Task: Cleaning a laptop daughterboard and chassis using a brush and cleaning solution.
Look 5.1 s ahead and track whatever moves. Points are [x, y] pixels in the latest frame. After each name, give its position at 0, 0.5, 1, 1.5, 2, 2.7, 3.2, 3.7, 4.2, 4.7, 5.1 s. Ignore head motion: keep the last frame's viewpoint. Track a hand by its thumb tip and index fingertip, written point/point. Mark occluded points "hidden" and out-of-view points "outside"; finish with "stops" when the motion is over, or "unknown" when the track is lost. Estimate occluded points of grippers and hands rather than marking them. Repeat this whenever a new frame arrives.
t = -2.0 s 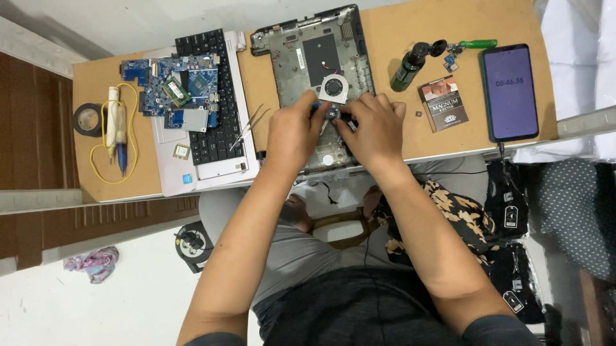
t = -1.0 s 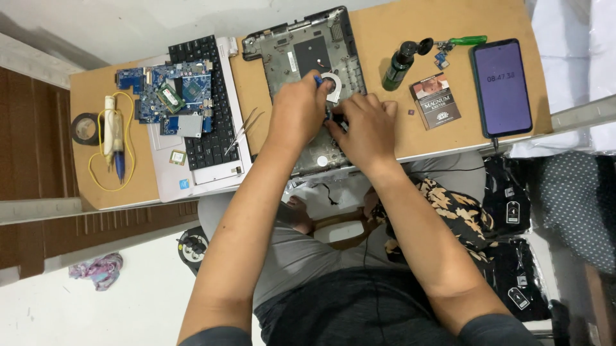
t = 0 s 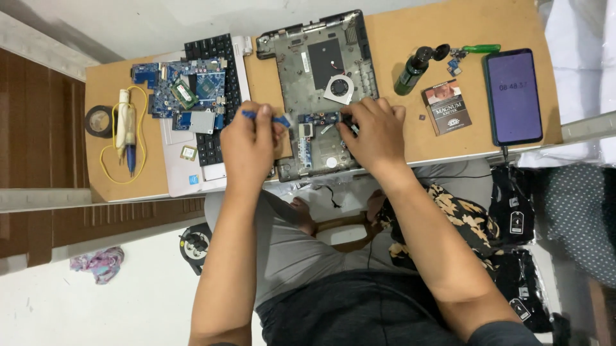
small blue plastic brush tool: [267, 118] [249, 153] [293, 125] [303, 155] [280, 167] [276, 152] [300, 163] [303, 177] [306, 163] [303, 154] [303, 153]
left hand: [267, 109]/[273, 117] [249, 152]/[256, 148] [300, 126]/[300, 133] [303, 156]/[308, 151] [278, 164]/[288, 158] [275, 155]/[287, 154] [302, 174]/[308, 163] [308, 185]/[308, 176] [311, 178]/[311, 165] [309, 168]/[310, 158] [310, 165]/[313, 157]
right hand: [342, 128]/[344, 112] [321, 128]/[315, 114] [321, 129]/[318, 123] stops

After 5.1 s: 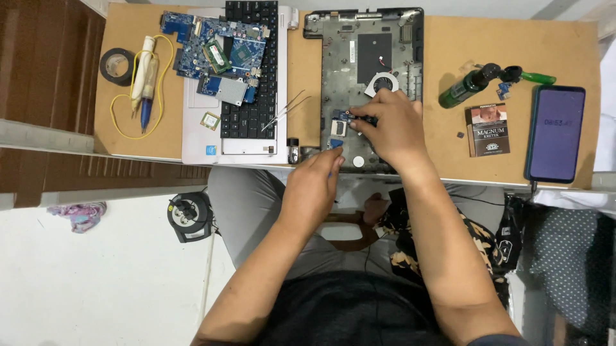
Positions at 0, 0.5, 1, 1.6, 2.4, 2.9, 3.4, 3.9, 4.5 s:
small blue plastic brush tool: [335, 147] [331, 164] [337, 142] [344, 111] [343, 109] [340, 108] [337, 107] [335, 105] [358, 115]
small blue laptop daughterboard: [343, 118] [343, 119] [345, 118] [344, 122] [340, 122] [338, 128] [342, 122] [353, 118] [356, 122]
left hand: [341, 162]/[343, 154] [338, 164]/[341, 159] [342, 141]/[342, 144] [352, 99]/[341, 119] [359, 66]/[345, 102] [354, 110]/[335, 116] [358, 93]/[335, 107] [341, 102]/[345, 101] [356, 113]/[356, 115]
right hand: [354, 126]/[354, 118] [355, 126]/[353, 117] [354, 126]/[353, 117] [353, 125]/[353, 117] [350, 123]/[350, 111] [353, 124]/[354, 117] [353, 124]/[354, 117] [388, 128]/[387, 113] [378, 126]/[377, 119]

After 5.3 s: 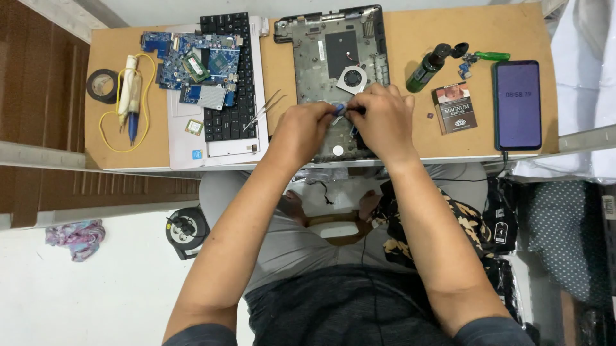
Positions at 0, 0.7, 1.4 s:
left hand: [328, 116]/[334, 112] [319, 106]/[324, 116] [325, 92]/[324, 101]

